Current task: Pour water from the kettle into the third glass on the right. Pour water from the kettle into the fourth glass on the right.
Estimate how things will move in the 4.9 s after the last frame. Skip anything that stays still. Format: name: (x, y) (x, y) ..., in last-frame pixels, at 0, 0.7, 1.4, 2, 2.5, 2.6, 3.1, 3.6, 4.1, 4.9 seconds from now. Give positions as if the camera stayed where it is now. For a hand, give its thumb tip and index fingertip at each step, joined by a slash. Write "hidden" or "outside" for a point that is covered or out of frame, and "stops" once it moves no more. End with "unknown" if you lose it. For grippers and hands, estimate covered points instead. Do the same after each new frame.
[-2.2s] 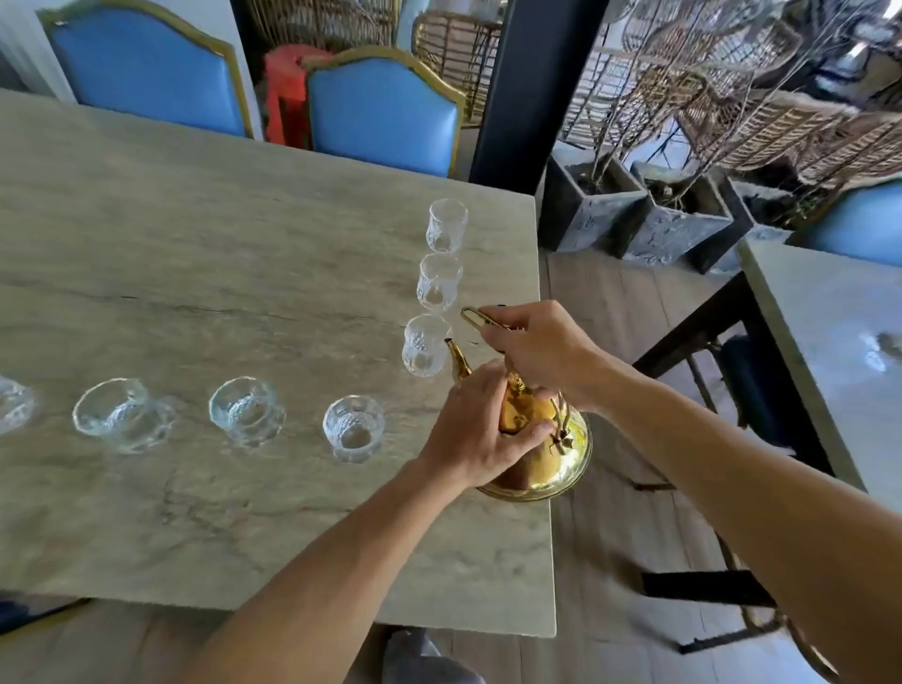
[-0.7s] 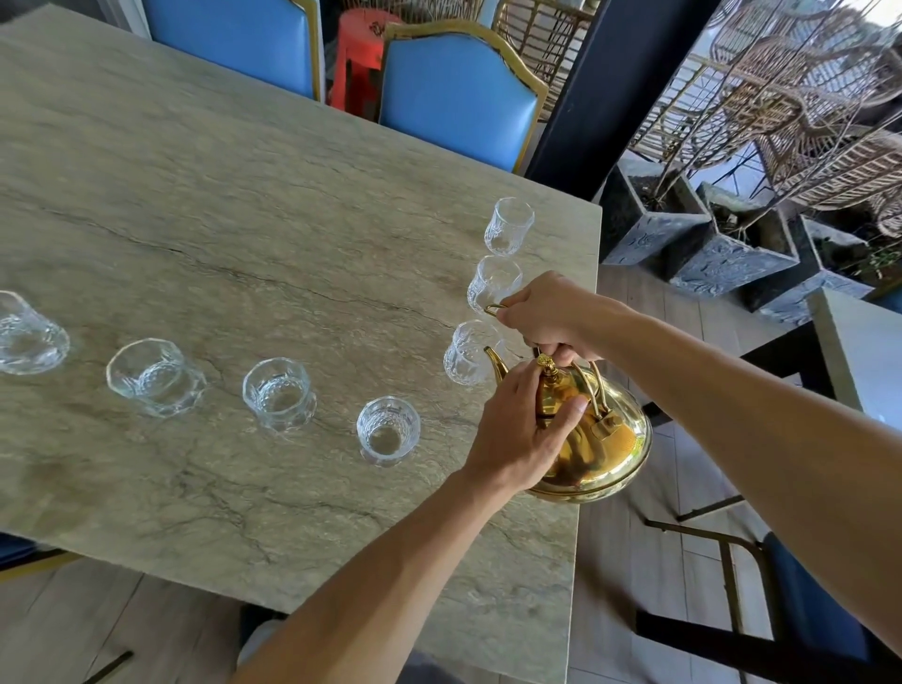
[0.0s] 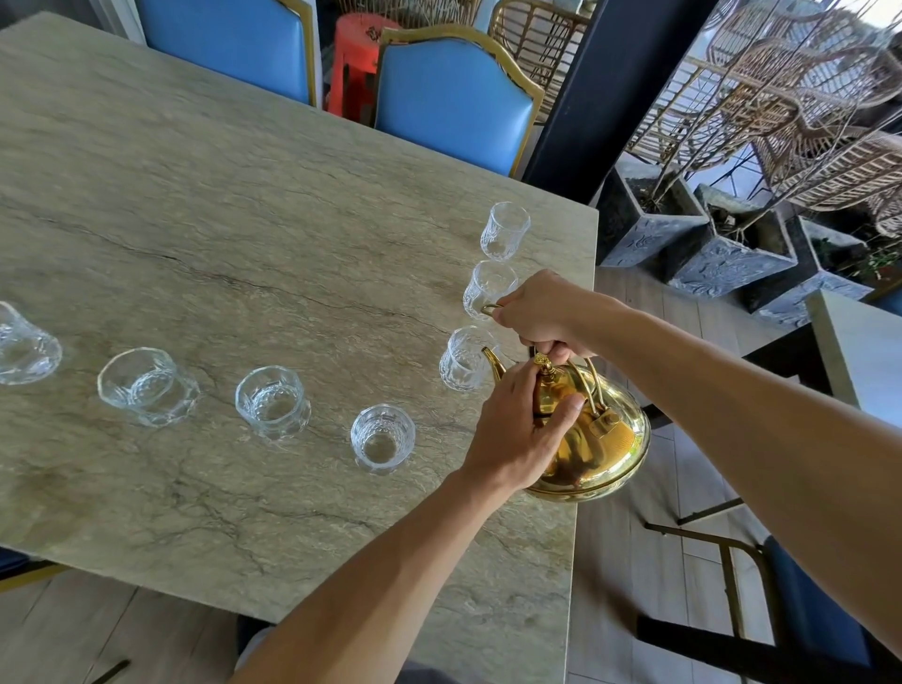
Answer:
gold metal kettle: (582, 429) (582, 428) (586, 433) (586, 437) (577, 447) (580, 449) (608, 439) (649, 386) (652, 366) (618, 327)
left hand: (578, 390)/(553, 377) (582, 395)/(555, 367) (588, 404)/(557, 369) (589, 407)/(561, 368) (604, 436)/(572, 381) (605, 439)/(573, 382) (602, 386)/(583, 357) (646, 350)/(578, 332) (647, 340)/(584, 330) unknown
right hand: (508, 317)/(506, 326) (512, 316)/(508, 325) (512, 320)/(507, 325) (518, 320)/(511, 323) (543, 314)/(532, 303) (555, 314)/(541, 305) (621, 299)/(597, 326) (642, 271)/(624, 292) (629, 266)/(617, 288) (568, 238)/(556, 254)

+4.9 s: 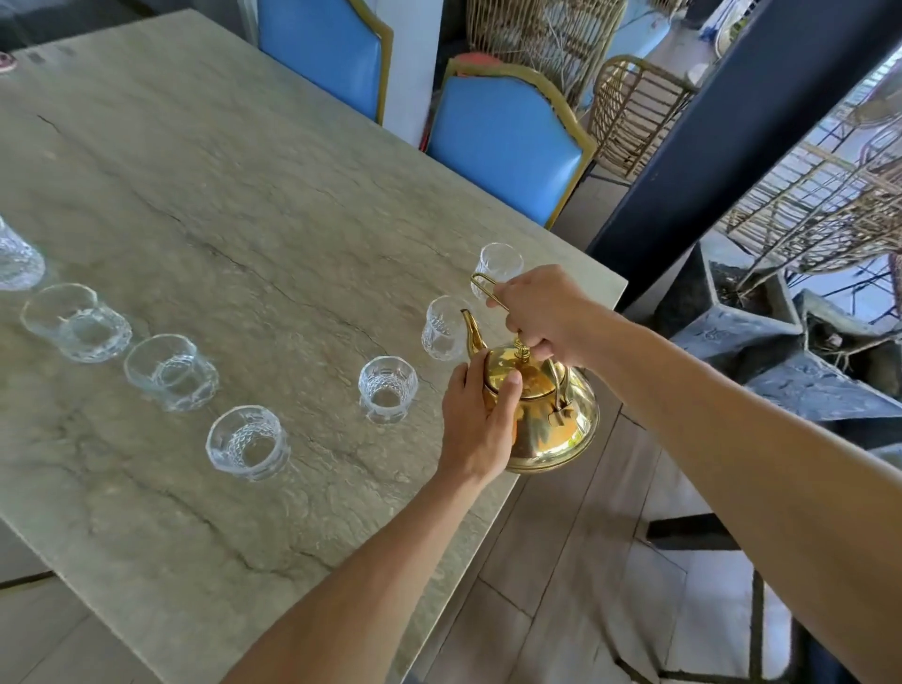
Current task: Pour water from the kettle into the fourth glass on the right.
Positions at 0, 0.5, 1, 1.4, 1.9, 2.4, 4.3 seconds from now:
gold metal kettle: (540, 408) (546, 391) (552, 388) (559, 388) stops
right hand: (503, 291)/(495, 305) (495, 288)/(482, 297) (489, 283)/(479, 299) (491, 278)/(480, 292) (489, 285)/(484, 299) (491, 284)/(483, 292) (480, 283)/(479, 282)

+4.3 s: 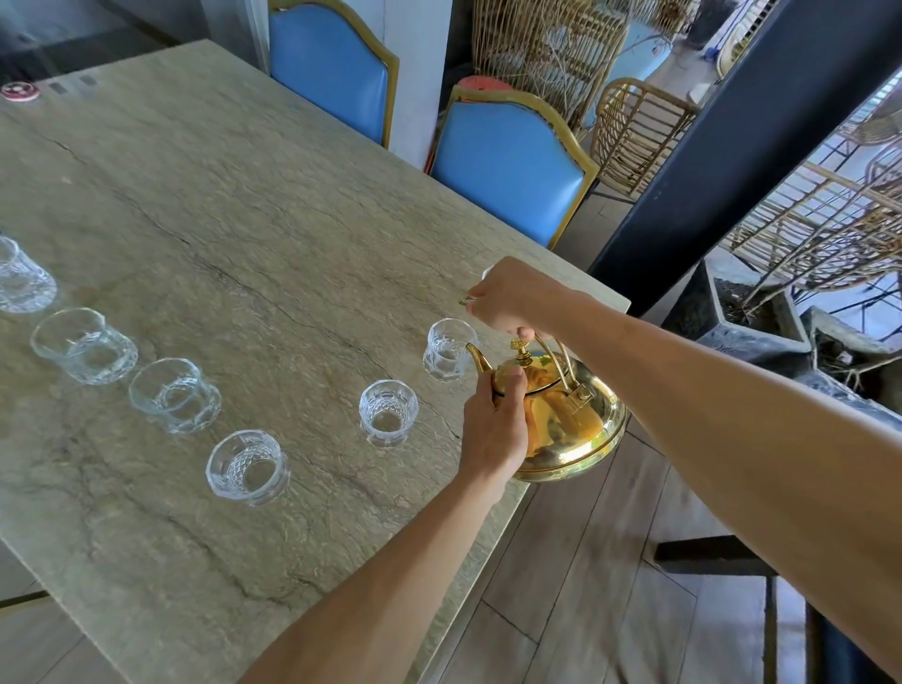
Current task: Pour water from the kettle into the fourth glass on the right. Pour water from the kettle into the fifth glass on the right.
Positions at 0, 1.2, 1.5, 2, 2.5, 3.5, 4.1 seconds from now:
gold metal kettle: (561, 413) (595, 390) (599, 371) (605, 343) (602, 330) (606, 322) (608, 321)
left hand: (512, 367)/(522, 381) (580, 344)/(560, 347) (586, 322)/(567, 331) (581, 297)/(575, 315) (563, 290)/(567, 303) (566, 282)/(578, 296) (567, 278)/(578, 292)
right hand: (479, 309)/(479, 307) (557, 271)/(545, 259) (564, 255)/(552, 248) (548, 242)/(540, 245) (533, 234)/(531, 249) (536, 231)/(557, 255) (529, 228)/(550, 247)

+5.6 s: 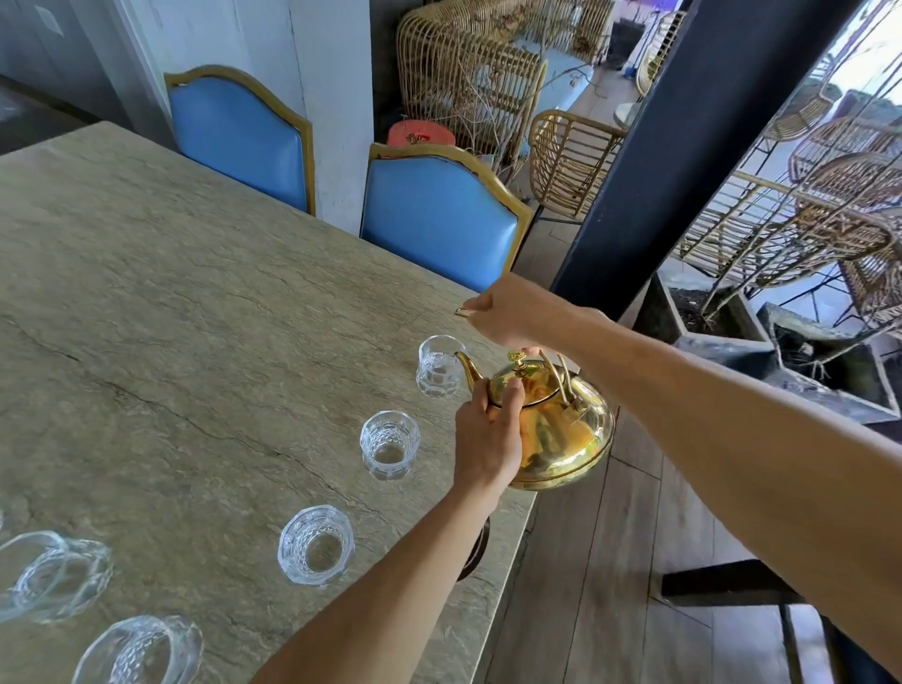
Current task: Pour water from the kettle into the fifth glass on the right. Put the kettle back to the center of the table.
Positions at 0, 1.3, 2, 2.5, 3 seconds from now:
gold metal kettle: (548, 422) (414, 436) (79, 375) (122, 409) (128, 422)
left hand: (513, 377)/(516, 397) (406, 363)/(417, 359) (72, 336)/(97, 290) (109, 439)/(141, 365) (121, 451)/(157, 365)
right hand: (480, 313)/(465, 312) (417, 252)/(400, 245) (74, 255)/(34, 239) (144, 325)/(123, 309) (134, 357)/(143, 324)

